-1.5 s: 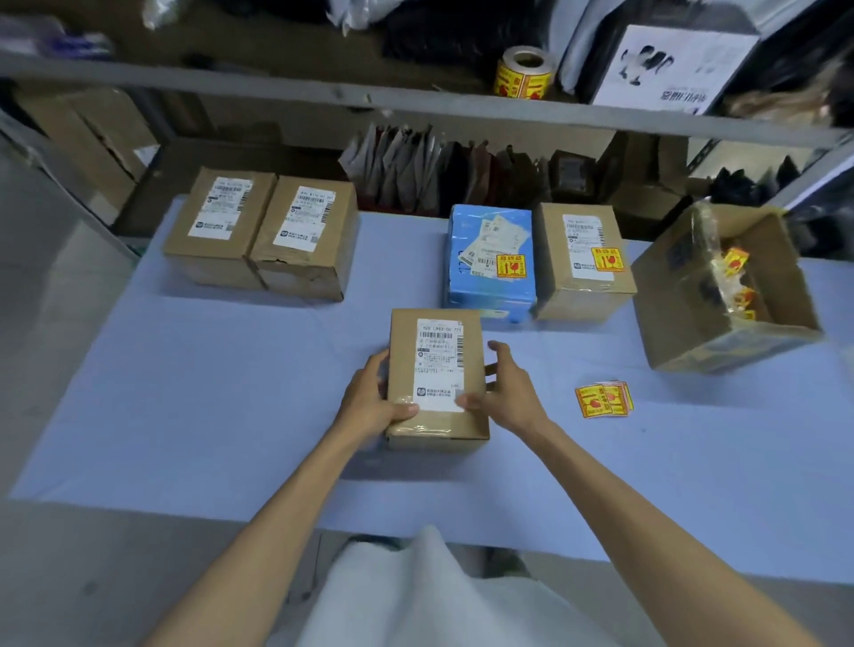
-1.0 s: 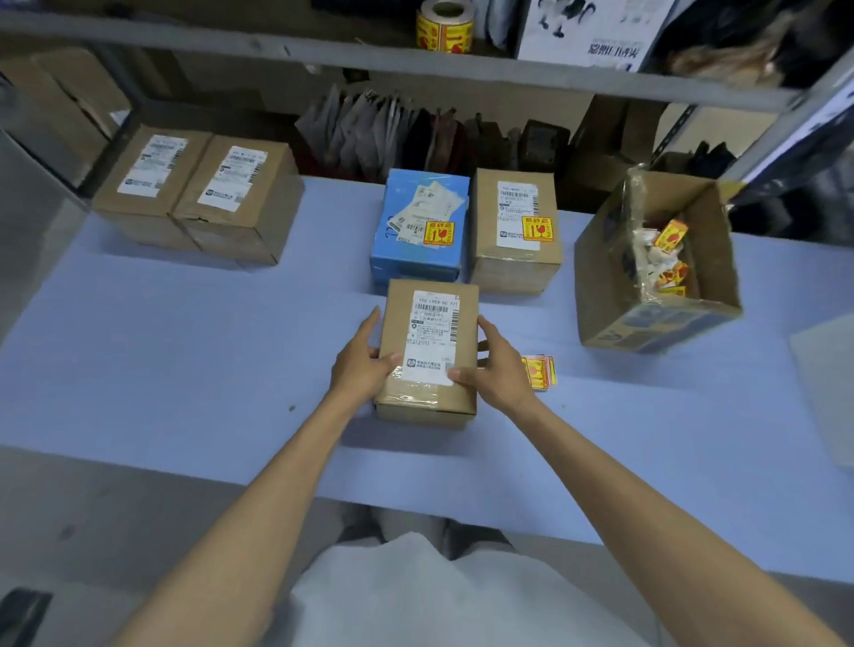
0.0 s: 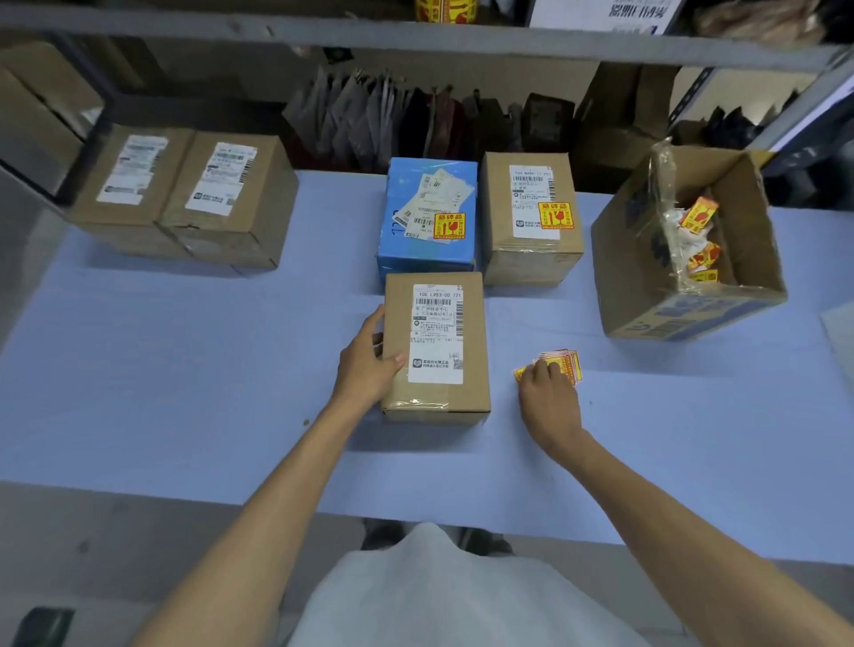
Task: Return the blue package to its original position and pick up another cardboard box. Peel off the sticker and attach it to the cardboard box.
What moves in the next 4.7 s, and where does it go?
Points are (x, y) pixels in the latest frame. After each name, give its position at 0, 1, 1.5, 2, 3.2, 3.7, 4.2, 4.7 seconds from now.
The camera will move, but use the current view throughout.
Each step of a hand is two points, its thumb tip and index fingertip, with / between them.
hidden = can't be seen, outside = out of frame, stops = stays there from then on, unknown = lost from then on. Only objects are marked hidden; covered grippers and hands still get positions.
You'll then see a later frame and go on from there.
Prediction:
yellow and red fragile sticker: (536, 368) (443, 321) (445, 305) (436, 311) (458, 313) (448, 318) (438, 310) (440, 318)
left hand: (403, 352)/(383, 301) (432, 317)/(430, 306) (411, 309)/(414, 312) (404, 312)/(405, 313) (432, 314)/(438, 320) (432, 314)/(437, 322) (430, 308)/(433, 314) (433, 308)/(439, 315)
right hand: (553, 424)/(544, 404) (460, 313)/(460, 315) (465, 293)/(461, 295) (443, 313)/(440, 292) (448, 305)/(455, 284) (443, 306)/(455, 279) (437, 309)/(435, 310) (438, 306)/(436, 312)

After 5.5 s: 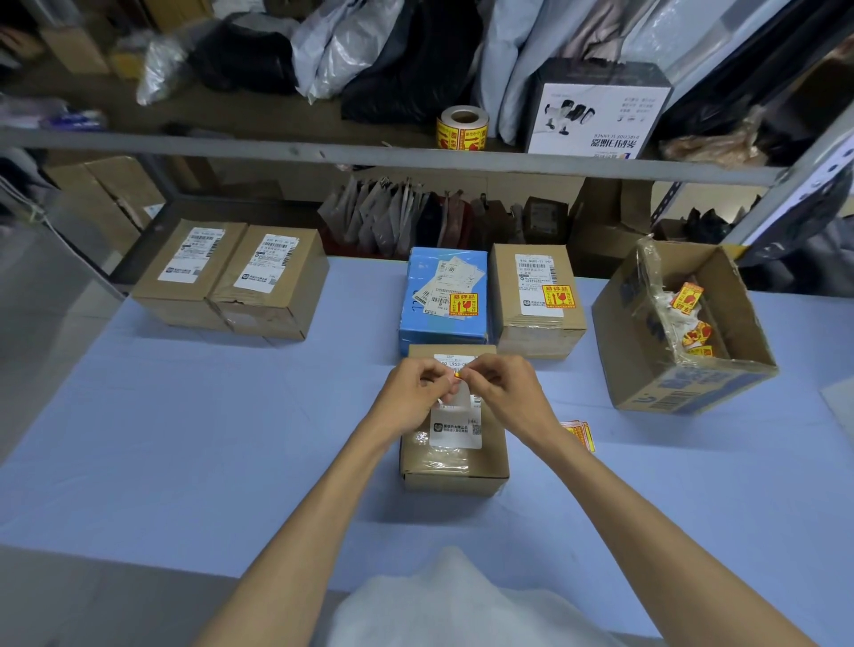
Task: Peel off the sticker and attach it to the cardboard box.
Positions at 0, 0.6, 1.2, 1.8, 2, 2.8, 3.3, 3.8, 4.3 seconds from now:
yellow and red fragile sticker: (456, 383) (455, 390) (454, 384) (459, 372) (461, 377) (462, 373) (464, 367) (458, 360) (468, 363)
white sticker backing paper: hidden hidden hidden (448, 379) (449, 379) (422, 369) hidden hidden hidden
left hand: (455, 374)/(458, 380) (451, 373)/(454, 382) (457, 361)/(455, 379) (447, 372)/(451, 361) (449, 362)/(452, 360) (409, 351)/(402, 357) (430, 351)/(433, 385) (439, 336)/(435, 362) (485, 360)/(468, 341)
right hand: (463, 369)/(459, 377) (458, 371)/(455, 379) (462, 370)/(458, 382) (462, 379)/(458, 385) (466, 376)/(460, 381) (488, 372)/(480, 376) (491, 366)/(483, 370) (487, 362)/(478, 367) (484, 357)/(475, 361)

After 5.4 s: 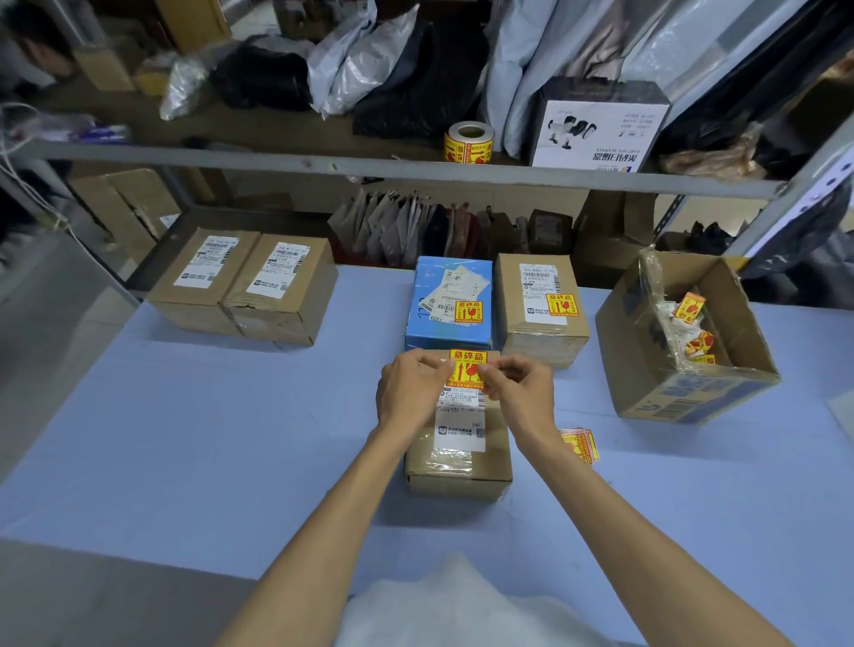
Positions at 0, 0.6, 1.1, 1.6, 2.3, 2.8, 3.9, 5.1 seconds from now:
yellow and red fragile sticker: (467, 370) (471, 380) (477, 391) (477, 417) (475, 426) stops
left hand: (446, 353)/(439, 358) (453, 373)/(451, 377) (459, 389)/(461, 394) (457, 418)/(458, 426) (451, 423)/(450, 433) (468, 406)/(432, 403) (459, 423)/(432, 417) (458, 404)/(434, 411)
right hand: (482, 363)/(482, 368) (486, 376)/(486, 381) (490, 385)/(488, 388) (491, 414)/(512, 394) (482, 425)/(505, 410) (473, 421)/(505, 409) (477, 417)/(504, 410) (480, 412)/(505, 411)

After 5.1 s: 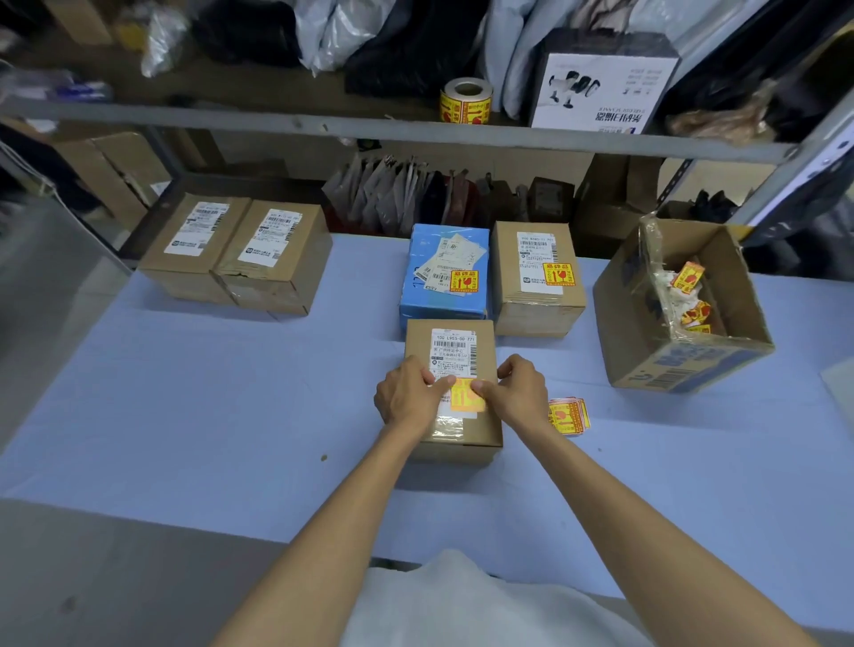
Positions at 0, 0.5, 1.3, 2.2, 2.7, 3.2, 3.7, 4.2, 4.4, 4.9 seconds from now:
white sticker backing paper: hidden (442, 344) (468, 314) (474, 310) (478, 309) (475, 302) (519, 291) (701, 265) (701, 266) hidden
left hand: (451, 372)/(427, 378) (442, 332)/(447, 324) (463, 313)/(464, 307) (475, 308)/(468, 304) (478, 314)/(477, 304) (479, 302)/(472, 297) (523, 292)/(519, 295) (700, 268)/(694, 259) (700, 270)/(690, 250) (631, 289)/(623, 280)
right hand: (472, 380)/(497, 379) (445, 355)/(439, 332) (466, 317)/(468, 318) (476, 309)/(484, 298) (482, 305)/(489, 306) (478, 302)/(472, 303) (523, 290)/(518, 297) (716, 263)/(712, 260) (754, 268)/(746, 266) (629, 292)/(621, 287)

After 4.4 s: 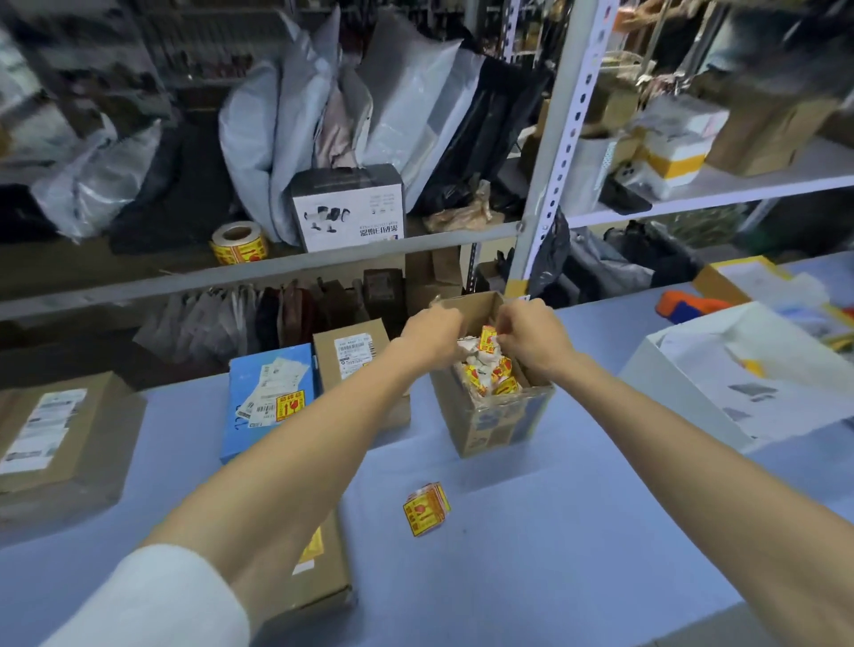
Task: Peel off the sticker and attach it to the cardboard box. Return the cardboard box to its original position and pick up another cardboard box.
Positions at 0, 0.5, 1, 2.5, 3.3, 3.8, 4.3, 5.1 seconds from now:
cardboard box with white shipping label and clear tape: (307, 563) (307, 563) (290, 537) (171, 417) stops
cardboard box with white shipping label and creased edge: (56, 447) (56, 447) (56, 447) (56, 447) (57, 448) (29, 536) (50, 589) (304, 518)
left hand: (466, 349)/(457, 332) (419, 382)/(413, 373) (269, 535)/(222, 512) (137, 450)/(129, 402) (14, 479)/outside outside outside (290, 558)/(255, 512)
right hand: (506, 335)/(500, 334) (418, 386)/(414, 381) (307, 540)/(330, 495) (181, 444)/(189, 410) (32, 491)/(79, 440) (1, 589)/(51, 515) (33, 646)/(103, 549) (311, 562)/(332, 500)

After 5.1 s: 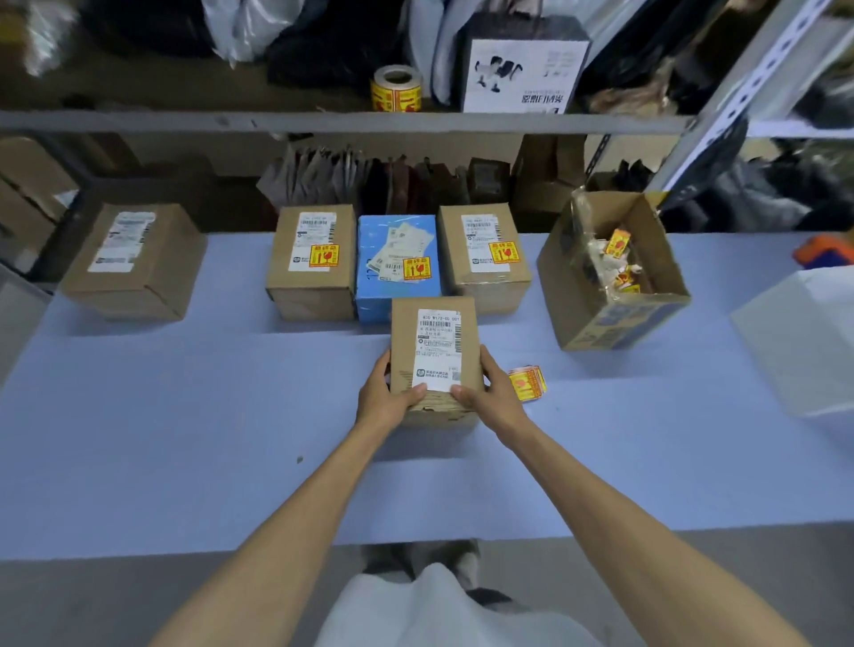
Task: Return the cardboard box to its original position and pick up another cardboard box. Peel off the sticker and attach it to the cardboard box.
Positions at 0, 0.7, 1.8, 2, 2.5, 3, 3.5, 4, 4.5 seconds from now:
yellow and red fragile sticker: (526, 384) (526, 384) (502, 362) (483, 324) (463, 331) (456, 331) (464, 328) (461, 331) (439, 327)
left hand: (427, 386)/(394, 346) (429, 383)/(392, 347) (425, 373)/(389, 332) (470, 334)/(462, 308) (444, 314)/(450, 319) (440, 313)/(442, 315) (429, 317)/(433, 321) (442, 327)/(442, 332) (434, 321)/(440, 323)
right hand: (450, 391)/(462, 352) (452, 386)/(463, 344) (510, 357)/(505, 371) (495, 317)/(482, 324) (448, 332)/(461, 301) (456, 319)/(461, 315) (466, 313)/(465, 310) (458, 317)/(459, 309) (447, 322)/(446, 323)

